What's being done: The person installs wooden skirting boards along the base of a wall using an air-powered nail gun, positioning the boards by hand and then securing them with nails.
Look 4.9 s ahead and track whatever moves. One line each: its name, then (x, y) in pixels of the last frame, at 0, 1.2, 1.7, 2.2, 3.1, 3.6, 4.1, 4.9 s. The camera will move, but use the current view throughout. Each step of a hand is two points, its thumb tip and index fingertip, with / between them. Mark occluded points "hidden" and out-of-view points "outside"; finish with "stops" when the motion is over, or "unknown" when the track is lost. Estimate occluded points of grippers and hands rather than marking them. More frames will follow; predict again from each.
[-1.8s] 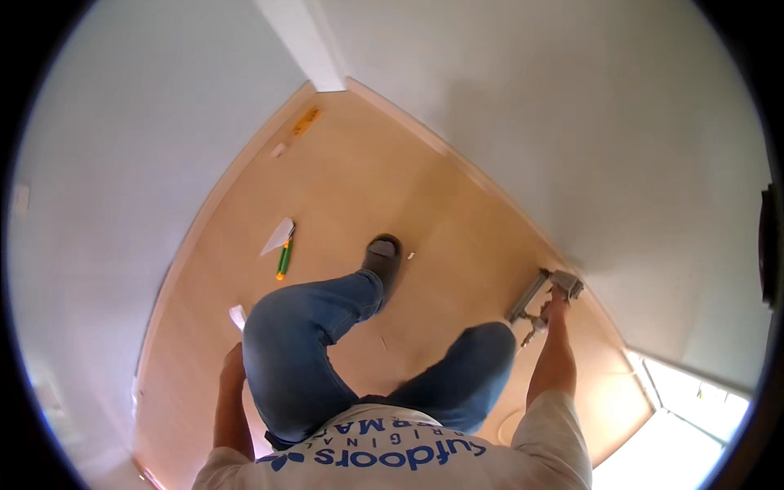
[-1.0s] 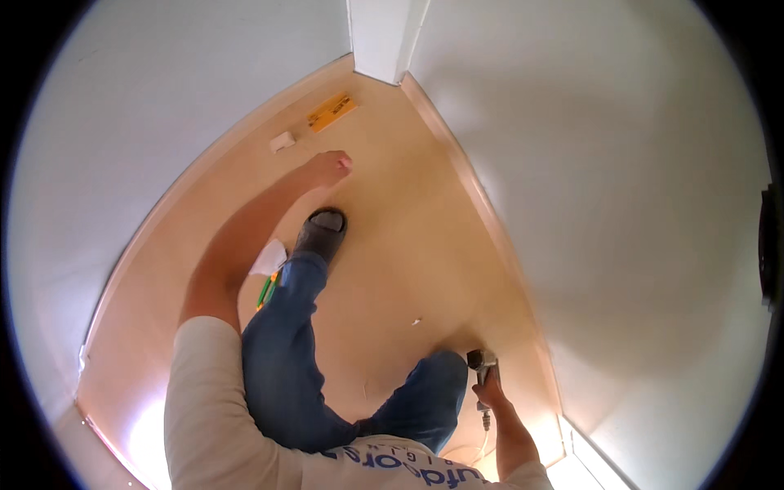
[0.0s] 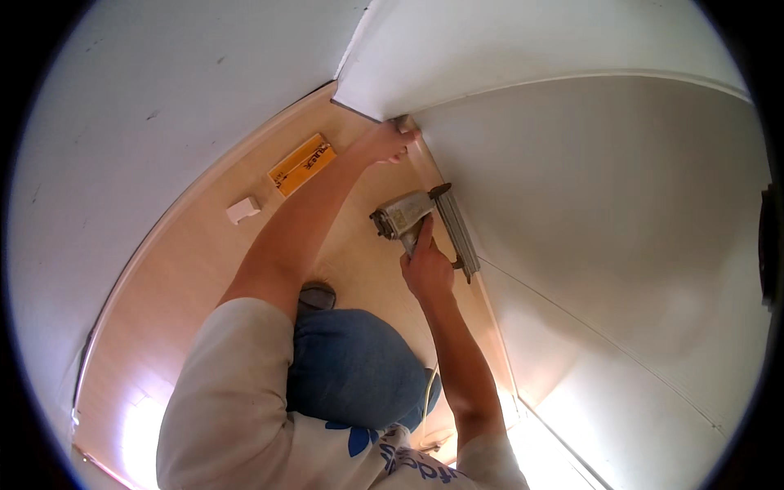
silver pneumatic nail gun: (426, 227) (430, 256) (436, 255) (434, 261) (429, 265) (425, 269) stops
left hand: (419, 133)/(404, 136) (384, 119)/(376, 129) (391, 114)/(381, 121) (392, 115)/(381, 122) (406, 104)/(392, 110) (399, 107)/(385, 110) (398, 110)/(385, 115) (397, 114)/(387, 126)
right hand: (405, 258)/(433, 217) (404, 280)/(425, 257) (409, 280)/(428, 259) (409, 281)/(429, 263) (404, 285)/(423, 262) (389, 278)/(414, 262) (440, 242)/(439, 249) (418, 290)/(432, 276)

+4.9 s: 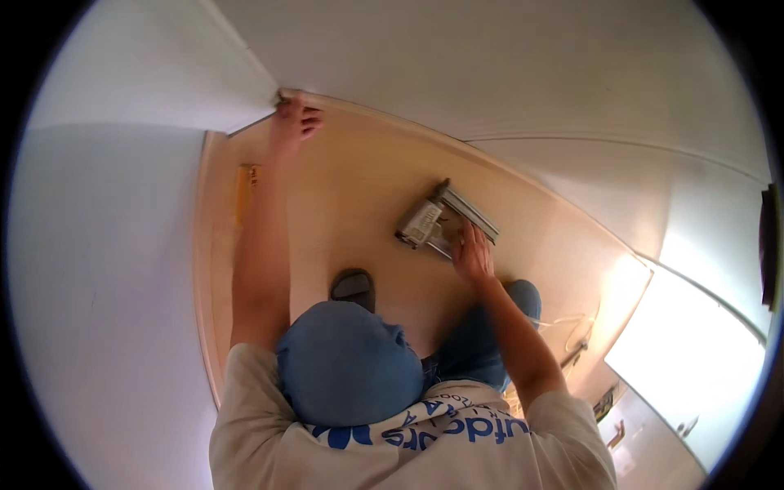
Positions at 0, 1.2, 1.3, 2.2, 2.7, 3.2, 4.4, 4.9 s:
silver pneumatic nail gun: (441, 220) (371, 199) (368, 197) (349, 209) (369, 200) (343, 176) (336, 157) (348, 181)
left hand: (298, 94)/(304, 109) (307, 87)/(312, 110) (307, 87)/(312, 110) (308, 85)/(312, 104) (306, 89)/(315, 90) (310, 81)/(321, 87) (306, 79)/(321, 83) (296, 84)/(316, 92)
right hand: (459, 236)/(466, 212) (360, 211)/(367, 200) (366, 204)/(366, 195) (394, 207)/(387, 186) (382, 206)/(379, 203) (370, 210)/(354, 161) (352, 191)/(351, 152) (371, 216)/(364, 168)

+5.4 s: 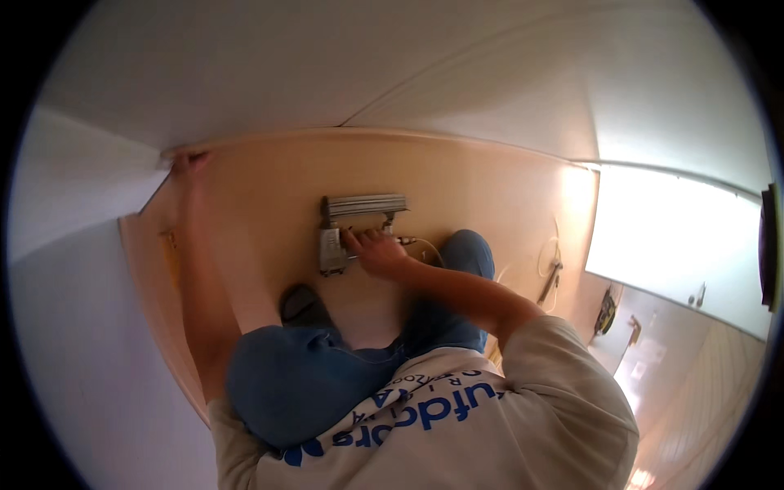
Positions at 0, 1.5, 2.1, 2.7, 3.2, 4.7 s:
short skirting board piece with yellow back: (170, 255) (170, 255) (170, 255) (170, 255) (170, 255) (224, 244)
small beige skirting end piece: hidden hidden (194, 317) (171, 245) (168, 179) (304, 230)
left hand: (183, 150)/(202, 154) (190, 293)/(169, 284) (217, 303)/(205, 302) (196, 230)/(194, 230) (191, 167)/(191, 165) (265, 240)/(264, 227)
right hand: (362, 254)/(348, 227) (368, 256)/(365, 218) (370, 252)/(365, 215) (369, 251)/(365, 217) (367, 254)/(362, 223) (322, 220)/(322, 213)

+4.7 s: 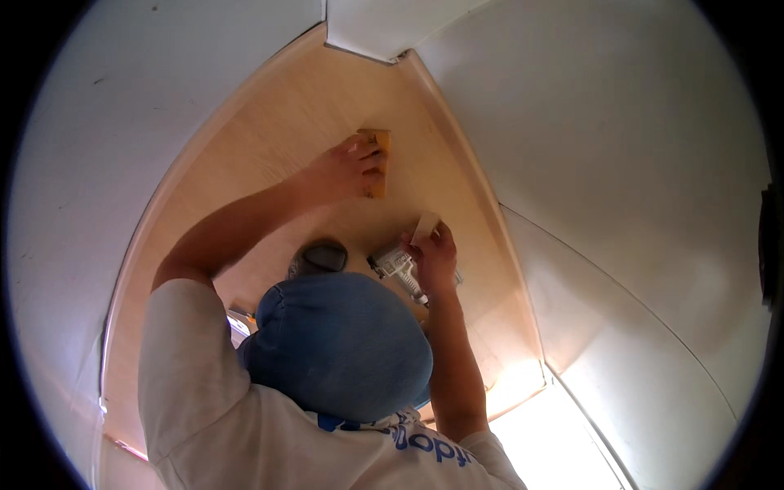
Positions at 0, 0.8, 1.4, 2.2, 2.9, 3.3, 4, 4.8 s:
short skirting board piece with yellow back: (375, 162) (339, 278) outside outside outside stops
small beige skirting end piece: (425, 229) (436, 275) (479, 456) outside stops
left hand: (367, 184)/(378, 175) (332, 288)/(333, 237) outside outside outside stops
right hand: (422, 228)/(422, 220) (450, 280)/(445, 258) (477, 465)/(491, 444) outside outside stops

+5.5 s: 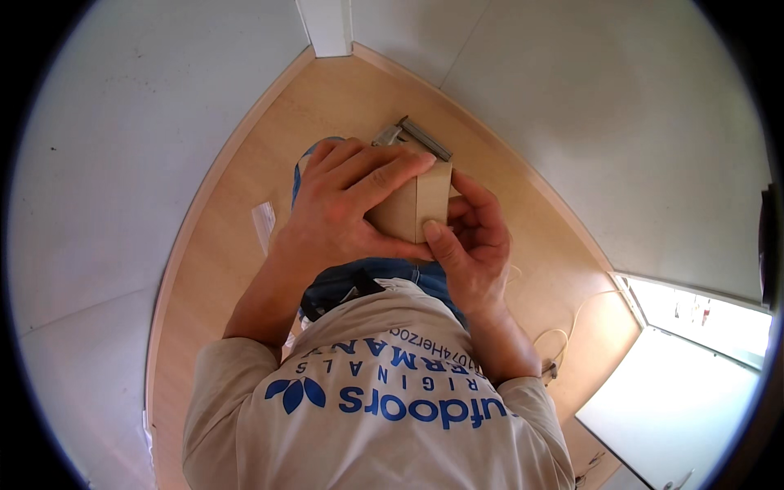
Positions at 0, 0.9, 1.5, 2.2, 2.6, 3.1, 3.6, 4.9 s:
silver pneumatic nail gun: (413, 135) (413, 135) (413, 135) (413, 135) (408, 145) (409, 156) (453, 180) (453, 180)
short skirting board piece with yellow back: (394, 211) (392, 220) (387, 224) (295, 223) (284, 243) (275, 224) (280, 238) (397, 243)
small beige skirting end piece: (434, 200) (429, 205) (422, 210) (314, 213) (300, 228) (296, 207) (311, 215) (428, 213)
left hand: (423, 241)/(425, 159) (420, 250)/(421, 170) (407, 243)/(411, 173) (319, 240)/(300, 195) (315, 248)/(280, 215) (312, 233)/(273, 190) (324, 239)/(278, 191) (427, 245)/(422, 187)
right hand: (428, 229)/(451, 173) (424, 237)/(446, 181) (418, 237)/(438, 185) (431, 188)/(443, 171) (418, 172)/(426, 154) (417, 194)/(424, 179) (421, 200)/(426, 185) (428, 228)/(433, 174)

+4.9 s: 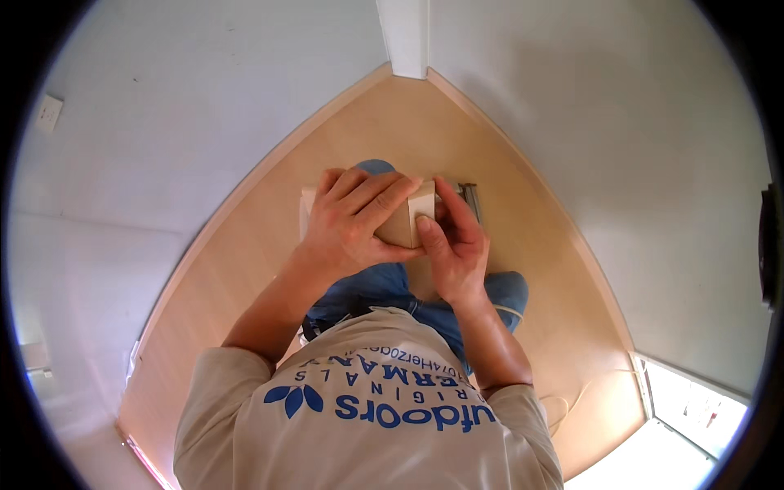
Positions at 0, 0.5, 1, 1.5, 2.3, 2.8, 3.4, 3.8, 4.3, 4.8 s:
silver pneumatic nail gun: (468, 198) (468, 198) (471, 202) (463, 210) (390, 282) (385, 287) (385, 286) (389, 284) (509, 285) (507, 225)
short skirting board piece with yellow back: (390, 224) (383, 221) (324, 250) (330, 264) (332, 262) (333, 266) (338, 270) (337, 269) (284, 197) (367, 129)
small beige skirting end piece: (421, 208) (414, 204) (343, 244) (347, 258) (345, 254) (344, 246) (348, 249) (348, 253) (302, 188) (375, 127)
left hand: (417, 238)/(413, 179) (411, 236)/(407, 178) (340, 269)/(330, 225) (347, 282)/(338, 241) (348, 273)/(337, 237) (347, 269)/(339, 238) (352, 277)/(341, 240) (352, 276)/(340, 239) (309, 205)/(288, 173) (379, 141)/(371, 115)
right hand: (420, 221)/(435, 182) (412, 220)/(428, 179) (451, 212)/(468, 202) (453, 222)/(470, 201) (415, 252)/(389, 255) (400, 247)/(385, 252) (389, 233)/(383, 250) (401, 234)/(387, 246) (534, 277)/(519, 270) (494, 233)/(500, 226)

